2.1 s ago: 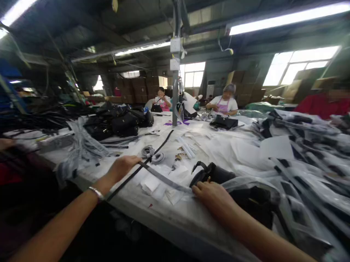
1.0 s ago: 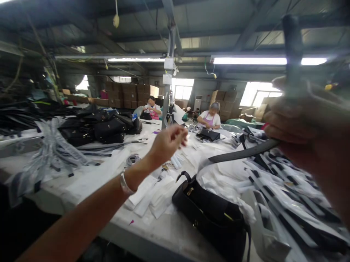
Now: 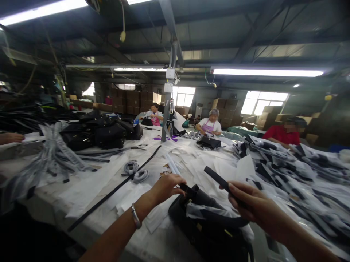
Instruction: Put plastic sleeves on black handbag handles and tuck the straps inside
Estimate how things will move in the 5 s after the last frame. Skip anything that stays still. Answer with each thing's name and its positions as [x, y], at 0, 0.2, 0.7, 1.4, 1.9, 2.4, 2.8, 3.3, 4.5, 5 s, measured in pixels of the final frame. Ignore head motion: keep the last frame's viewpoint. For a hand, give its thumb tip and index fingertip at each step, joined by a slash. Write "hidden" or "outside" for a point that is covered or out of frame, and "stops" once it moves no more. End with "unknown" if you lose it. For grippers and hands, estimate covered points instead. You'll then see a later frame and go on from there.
black handbag: [208, 224] [211, 224] [216, 233] [219, 247] [214, 244] [212, 245] [213, 243] [213, 245] [202, 232] [200, 229]
left hand: [187, 194]/[187, 184] [192, 182]/[192, 176] [203, 181]/[206, 180] [217, 195]/[214, 186] [214, 195]/[214, 185] [210, 194]/[209, 186] [210, 190]/[209, 183] [213, 193]/[208, 182] [198, 194]/[196, 186] [198, 197]/[195, 186]
right hand: [227, 185]/[222, 194] [226, 190]/[224, 202] [212, 187]/[212, 201] [226, 151]/[215, 154] [217, 184]/[209, 182] [230, 178]/[223, 177] [233, 180]/[229, 180] [233, 179]/[227, 179] [260, 145]/[258, 142] [218, 185]/[228, 197]

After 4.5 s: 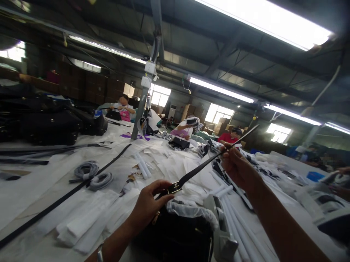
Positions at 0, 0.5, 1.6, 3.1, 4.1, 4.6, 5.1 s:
long clear plastic sleeve: [191, 213] [191, 213] [192, 213] [205, 182] [200, 182] [200, 183] [200, 179]
left hand: [173, 195]/[172, 187] [173, 198]/[171, 187] [114, 204]/[113, 199] [179, 197]/[178, 197] [180, 196]/[173, 201] [182, 199]/[174, 204] [179, 199]/[176, 199]
right hand: [227, 148]/[225, 146] [194, 184]/[200, 194] [175, 198]/[173, 189] [197, 183]/[193, 182] [190, 181]/[187, 181] [192, 183]/[186, 185] [183, 192]/[178, 188]

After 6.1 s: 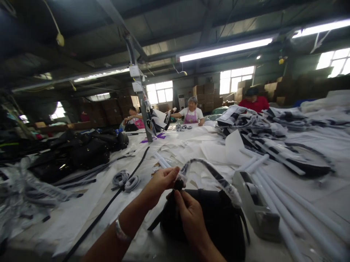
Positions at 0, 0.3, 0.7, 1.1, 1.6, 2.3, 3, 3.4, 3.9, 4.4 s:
black handbag: [207, 222] [220, 223] [223, 224] [217, 234] [204, 240] [203, 254] [207, 261] [206, 257] [206, 251] outside
long clear plastic sleeve: [208, 166] [218, 171] [218, 170] [216, 173] [214, 172] [205, 174] [206, 185] [203, 185] [197, 172] [202, 188]
left hand: [179, 168]/[185, 175] [188, 176]/[185, 169] [187, 183]/[180, 170] [181, 196]/[178, 183] [177, 205]/[175, 193] [183, 195]/[186, 187] [170, 191]/[176, 190] [175, 200]/[175, 179] [185, 203]/[181, 179] [160, 234]/[165, 222]
right hand: [176, 192]/[168, 194] [182, 191]/[173, 201] [179, 200]/[174, 191] [179, 202]/[182, 181] [185, 180]/[180, 175] [204, 172]/[189, 170] [225, 177]/[225, 191] [224, 185]/[217, 177] [218, 162]/[215, 159] [171, 237]/[176, 231]

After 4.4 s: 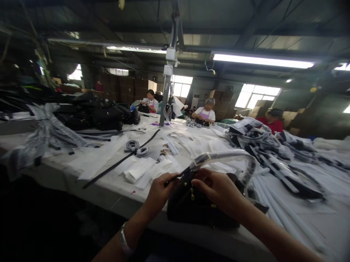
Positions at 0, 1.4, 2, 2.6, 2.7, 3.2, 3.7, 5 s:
black handbag: [203, 202] [199, 205] [206, 210] [209, 210] [209, 210] [209, 209] [208, 208] [204, 208]
left hand: [179, 181]/[182, 176] [191, 174]/[188, 164] [204, 207]/[204, 197] [206, 207]/[204, 195] [205, 207]/[203, 195] [204, 207]/[202, 194] [203, 208]/[201, 196] [198, 195]/[193, 198]
right hand: [193, 180]/[195, 180] [195, 167]/[205, 178] [216, 189]/[215, 194] [215, 197]/[210, 200] [214, 195]/[209, 199] [207, 194]/[219, 204] [204, 196]/[216, 205] [201, 205]/[199, 194]

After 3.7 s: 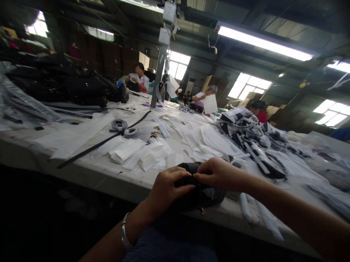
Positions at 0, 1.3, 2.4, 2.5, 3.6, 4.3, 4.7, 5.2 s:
black handbag: [198, 189] [194, 189] [190, 187] [190, 186] [191, 187] [189, 185] [190, 189] [195, 185]
left hand: [193, 189]/[192, 178] [189, 178]/[184, 180] [178, 181]/[180, 173] [178, 180]/[181, 172] [181, 179]/[179, 178] [180, 182]/[177, 179] [180, 184]/[177, 181] [171, 189]/[171, 175]
right hand: [195, 178]/[205, 187] [191, 186]/[190, 176] [196, 177]/[189, 168] [196, 182]/[192, 177] [182, 179]/[183, 182] [182, 181]/[183, 181] [182, 182]/[183, 182] [186, 188]/[186, 190]

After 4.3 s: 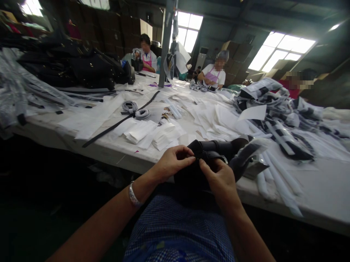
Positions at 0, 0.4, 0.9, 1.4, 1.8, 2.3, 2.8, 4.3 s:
black handbag: [207, 163] [208, 166] [211, 163] [214, 148] [211, 141] [221, 146] [217, 148] [220, 149]
long clear plastic sleeve: [246, 153] [246, 153] [246, 153] [215, 126] [221, 108] [226, 108] [228, 100] [237, 108]
left hand: [197, 159]/[194, 157] [198, 162]/[194, 159] [188, 166]/[187, 153] [189, 153]/[177, 141] [214, 113]/[212, 119] [229, 130]/[225, 136] [224, 128]/[214, 122] [248, 105]/[245, 113]
right hand: [199, 159]/[199, 159] [199, 160]/[199, 160] [204, 166]/[204, 167] [201, 149]/[194, 150] [219, 149]/[211, 129] [269, 83]/[245, 88] [237, 111]/[231, 109] [227, 145]/[226, 136]

